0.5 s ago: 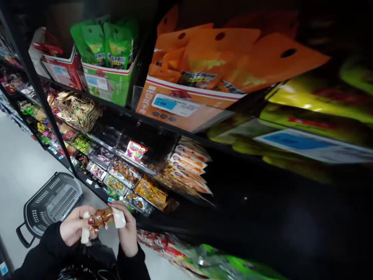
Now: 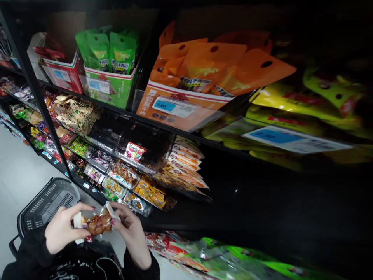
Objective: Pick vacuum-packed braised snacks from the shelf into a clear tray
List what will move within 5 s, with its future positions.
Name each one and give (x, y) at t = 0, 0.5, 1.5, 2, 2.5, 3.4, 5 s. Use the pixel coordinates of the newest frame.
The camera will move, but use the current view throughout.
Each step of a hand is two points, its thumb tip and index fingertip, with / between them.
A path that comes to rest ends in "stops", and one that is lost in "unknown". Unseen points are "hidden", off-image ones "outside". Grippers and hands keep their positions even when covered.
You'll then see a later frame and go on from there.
gray plastic shopping basket: (47, 207) (47, 207) (47, 207) (47, 207) (47, 207) (47, 207) (70, 211)
vacuum-packed brown braised snack with white ends: (97, 224) (86, 214) (70, 210) (48, 214) (38, 223) (31, 227) hidden
left hand: (89, 231)/(92, 213) (77, 206)/(72, 211) (70, 202)/(77, 206) (48, 205)/(57, 206) (40, 214)/(45, 213) (32, 219)/(34, 217) unknown
right hand: (112, 219)/(109, 202) (93, 226)/(102, 223) (81, 228)/(85, 223) (117, 183)/(120, 180) (121, 185)/(122, 180) (121, 188)/(122, 185) (79, 208)/(78, 205)

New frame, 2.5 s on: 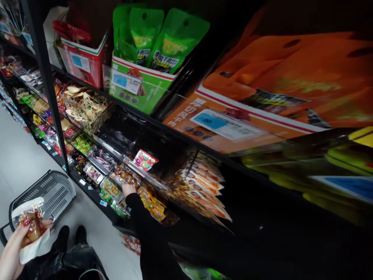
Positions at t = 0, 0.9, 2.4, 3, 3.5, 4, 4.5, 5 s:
gray plastic shopping basket: (44, 202) (44, 202) (64, 205) (58, 200) stops
vacuum-packed brown braised snack with white ends: (31, 229) (24, 226) hidden hidden (76, 240) (82, 221) (90, 211) (86, 210)
left hand: (34, 218)/(40, 216) (26, 218)/(28, 215) unknown
right hand: (121, 189)/(123, 184) (121, 191)/(122, 189) (73, 203)/(73, 199) (88, 213)/(89, 208) (84, 233)/(84, 225) (84, 217)/(86, 218) (92, 206)/(92, 206) (90, 206)/(88, 204)

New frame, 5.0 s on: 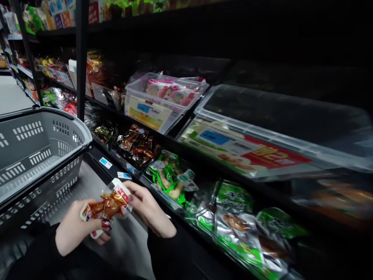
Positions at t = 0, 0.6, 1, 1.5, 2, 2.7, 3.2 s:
vacuum-packed brown braised snack with white ends: (107, 208) (87, 227) (85, 229) (88, 227) (90, 226) (83, 209) (84, 212)
left hand: (109, 222)/(107, 210) (87, 198)/(81, 218) (86, 200)/(79, 220) (85, 199)/(80, 216) (84, 194)/(81, 215) (86, 197)/(94, 193) (80, 198)/(91, 188)
right hand: (128, 190)/(116, 188) (102, 257)/(95, 242) (99, 262)/(91, 245) (100, 255)/(96, 242) (103, 254)/(99, 241) (85, 228)/(85, 235) (95, 219)/(99, 216)

